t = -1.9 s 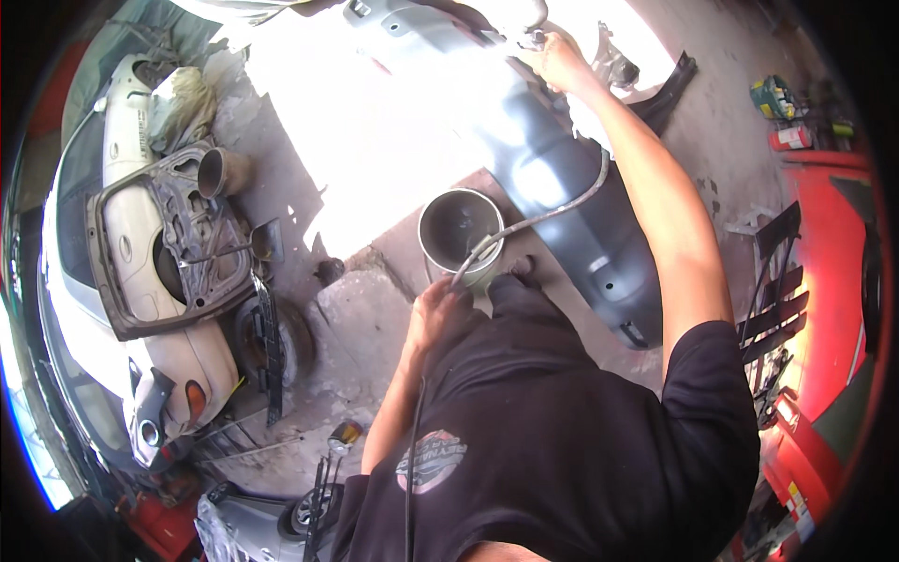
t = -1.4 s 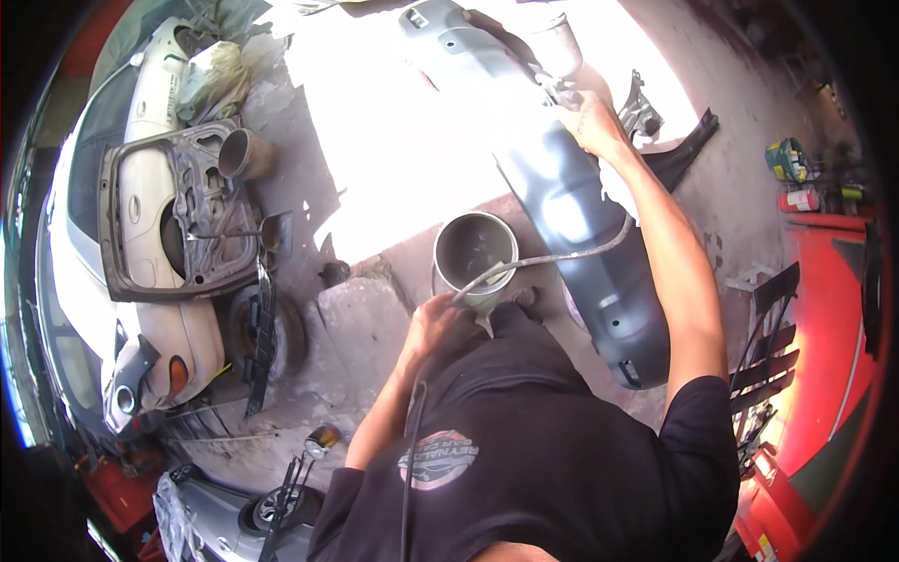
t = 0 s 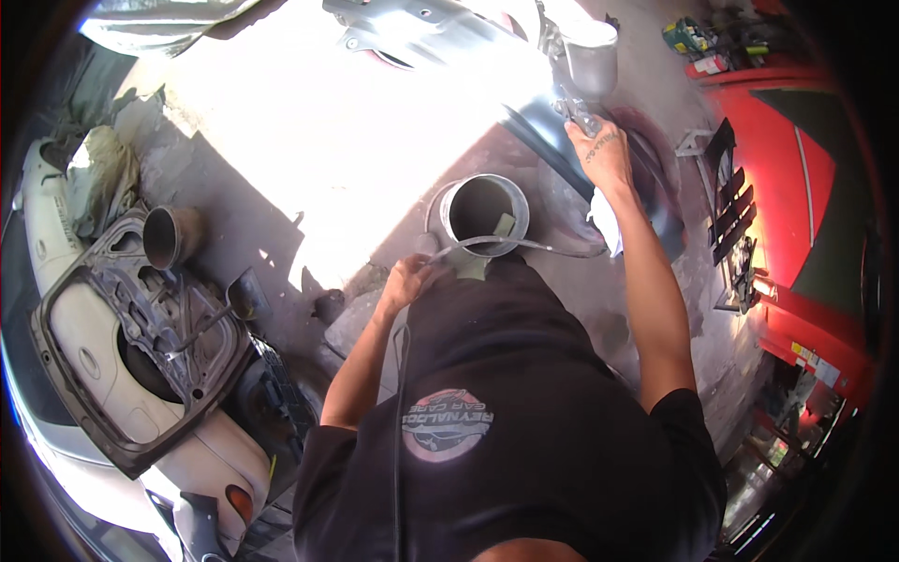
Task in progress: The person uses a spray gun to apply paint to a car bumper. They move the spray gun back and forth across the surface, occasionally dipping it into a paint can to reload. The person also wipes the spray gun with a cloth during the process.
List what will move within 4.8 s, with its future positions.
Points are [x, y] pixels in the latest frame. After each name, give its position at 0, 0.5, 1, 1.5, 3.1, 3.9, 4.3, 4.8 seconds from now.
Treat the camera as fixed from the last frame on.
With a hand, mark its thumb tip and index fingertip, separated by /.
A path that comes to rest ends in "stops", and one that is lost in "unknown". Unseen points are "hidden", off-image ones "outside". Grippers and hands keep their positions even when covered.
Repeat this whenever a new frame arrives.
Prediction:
metal spray gun with paint cup: [579, 101] [577, 191] [644, 318] [708, 391] [657, 286] [661, 398] [569, 423] [500, 446]
air hose: [506, 240] [490, 266] [554, 330] [634, 377] [638, 300] [595, 400] [516, 424] [462, 441]
round paint cup lid: [590, 31] [606, 133] [673, 295] [729, 395] [669, 271] [675, 370] [591, 394] [495, 434]
white cloth: [604, 222] [588, 301] hidden hidden hidden hidden [602, 446] [561, 454]
left hand: [429, 269]/[426, 259] [413, 279]/[406, 281] [453, 288]/[443, 283] [549, 308]/[546, 303] [619, 306]/[619, 302] [544, 404]/[538, 402] [474, 419]/[468, 413] [442, 437]/[435, 433]
right hand: [571, 124]/[580, 127] [570, 222]/[571, 216] [631, 343]/[637, 331] [704, 392]/[699, 391] [654, 295]/[655, 291] [661, 411]/[662, 402] [579, 436]/[575, 433] [518, 454]/[514, 445]

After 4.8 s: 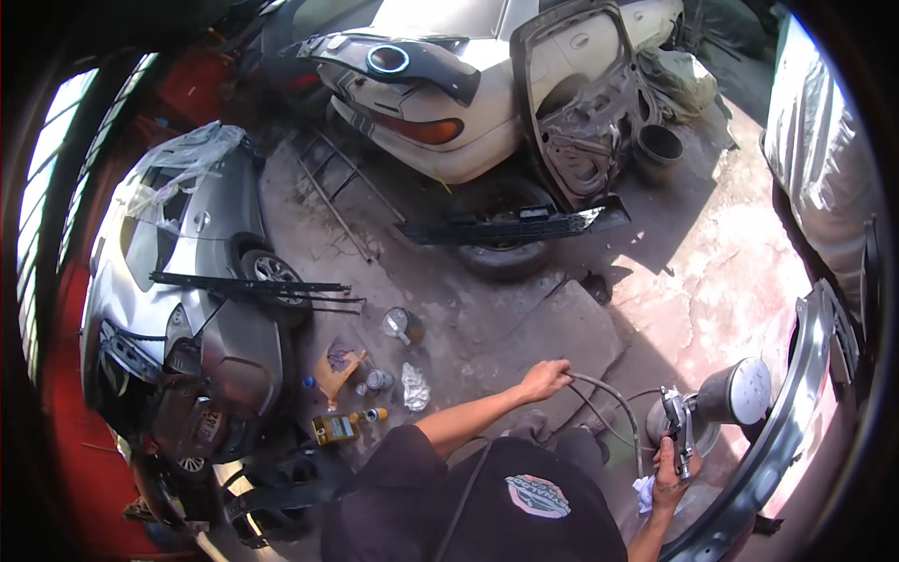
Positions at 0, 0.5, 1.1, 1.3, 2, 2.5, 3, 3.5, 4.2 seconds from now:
metal spray gun with paint cup: [684, 419] [802, 348] hidden [854, 213] [813, 184] [836, 218] [832, 240] [825, 213] [817, 183]
air hose: [615, 395] [722, 383] [806, 254] [751, 198] [748, 196] [786, 196] [794, 206] [797, 191] [792, 185]
round paint cup lid: [751, 391] [849, 309] hidden hidden hidden hidden [859, 249] [848, 226] [830, 207]
white cloth: [645, 493] [769, 435] [842, 353] [823, 279] [801, 256] [816, 246] [798, 221] [796, 183] [792, 143]
left hand: [573, 378]/[569, 372] [669, 407]/[660, 402] [793, 221]/[794, 227] [740, 199]/[744, 205] [709, 204]/[708, 206] [755, 189]/[755, 187] [772, 190]/[773, 191] [781, 176]/[782, 180] [777, 186]/[775, 187]
right hand: [671, 440]/[667, 437] [791, 370]/[785, 373] unknown

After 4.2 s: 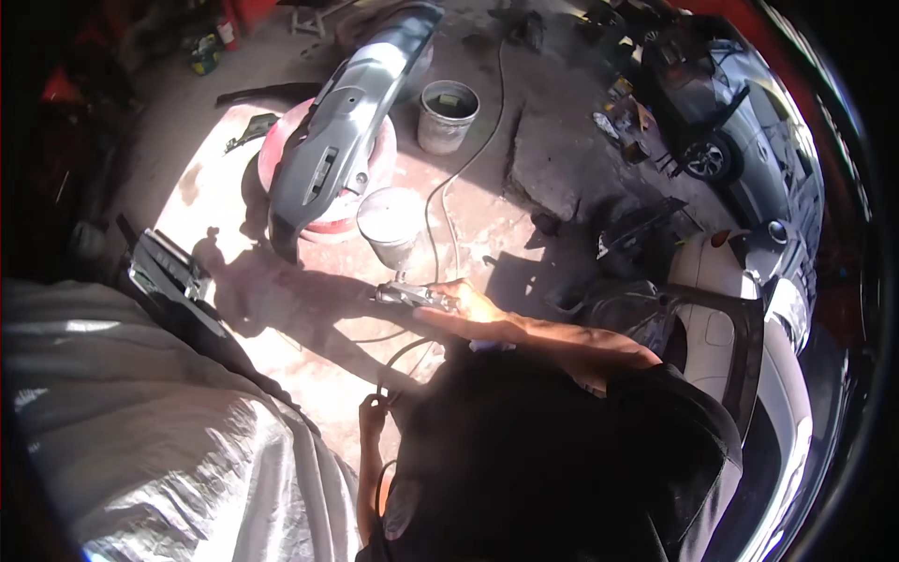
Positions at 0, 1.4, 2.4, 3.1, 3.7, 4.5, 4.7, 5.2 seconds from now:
metal spray gun with paint cup: [405, 285] [625, 235] [610, 176] [618, 206] [621, 208] [611, 208] [615, 210] [613, 226]
air hose: [400, 353] [626, 277] [607, 208] [623, 224] [627, 229] [590, 212] [588, 203] [532, 215]
round paint cup lid: [391, 215] [653, 192] [636, 133] [649, 173] [652, 177] [626, 183] [630, 192] [632, 205]
left hand: [386, 396]/[386, 397] [645, 207]/[663, 188] [622, 141]/[648, 129] [637, 183]/[664, 177] [643, 200]/[668, 180] [496, 228]/[495, 225] [483, 243]/[482, 241] [475, 257]/[472, 256]
right hand: [423, 320]/[422, 304] [594, 281]/[609, 251] [580, 212]/[593, 190] [583, 240]/[604, 211] [588, 239]/[604, 212] [605, 237]/[613, 215] [609, 236]/[615, 222] [607, 245]/[613, 229]

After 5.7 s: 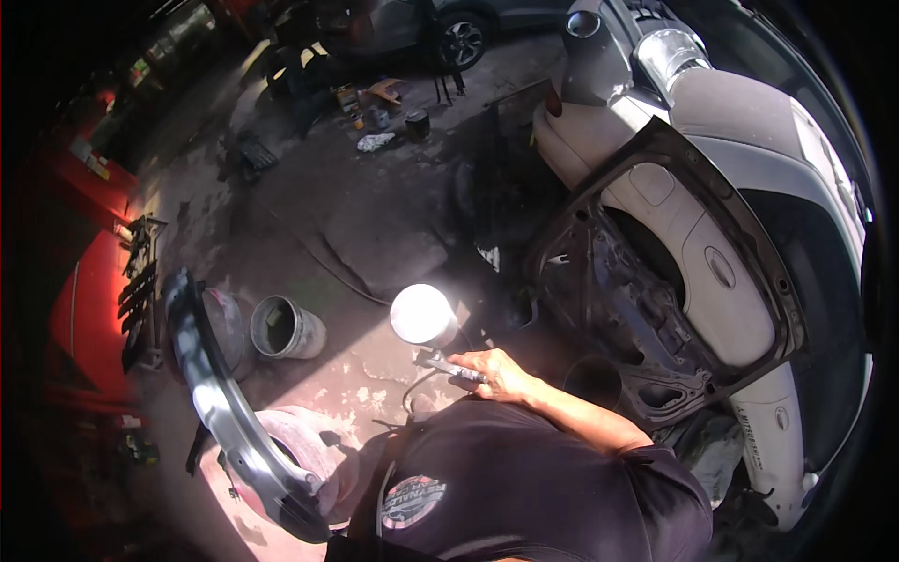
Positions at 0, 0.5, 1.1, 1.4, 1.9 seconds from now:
metal spray gun with paint cup: [435, 354] [454, 344] [376, 345] [386, 318] [453, 269]
air hose: [412, 393] [408, 387] [358, 386] [372, 377] [414, 320]
round paint cup lid: [420, 313] [438, 286] [361, 306] [363, 292] [461, 232]
left hand: [400, 427]/[402, 424] [420, 428]/[423, 418] [378, 446]/[381, 439] [347, 420]/[351, 413] [343, 366]/[350, 360]
right hand: [469, 386]/[452, 357] [462, 372]/[458, 357] [407, 379]/[387, 347] [419, 349]/[394, 309] [447, 293]/[455, 272]

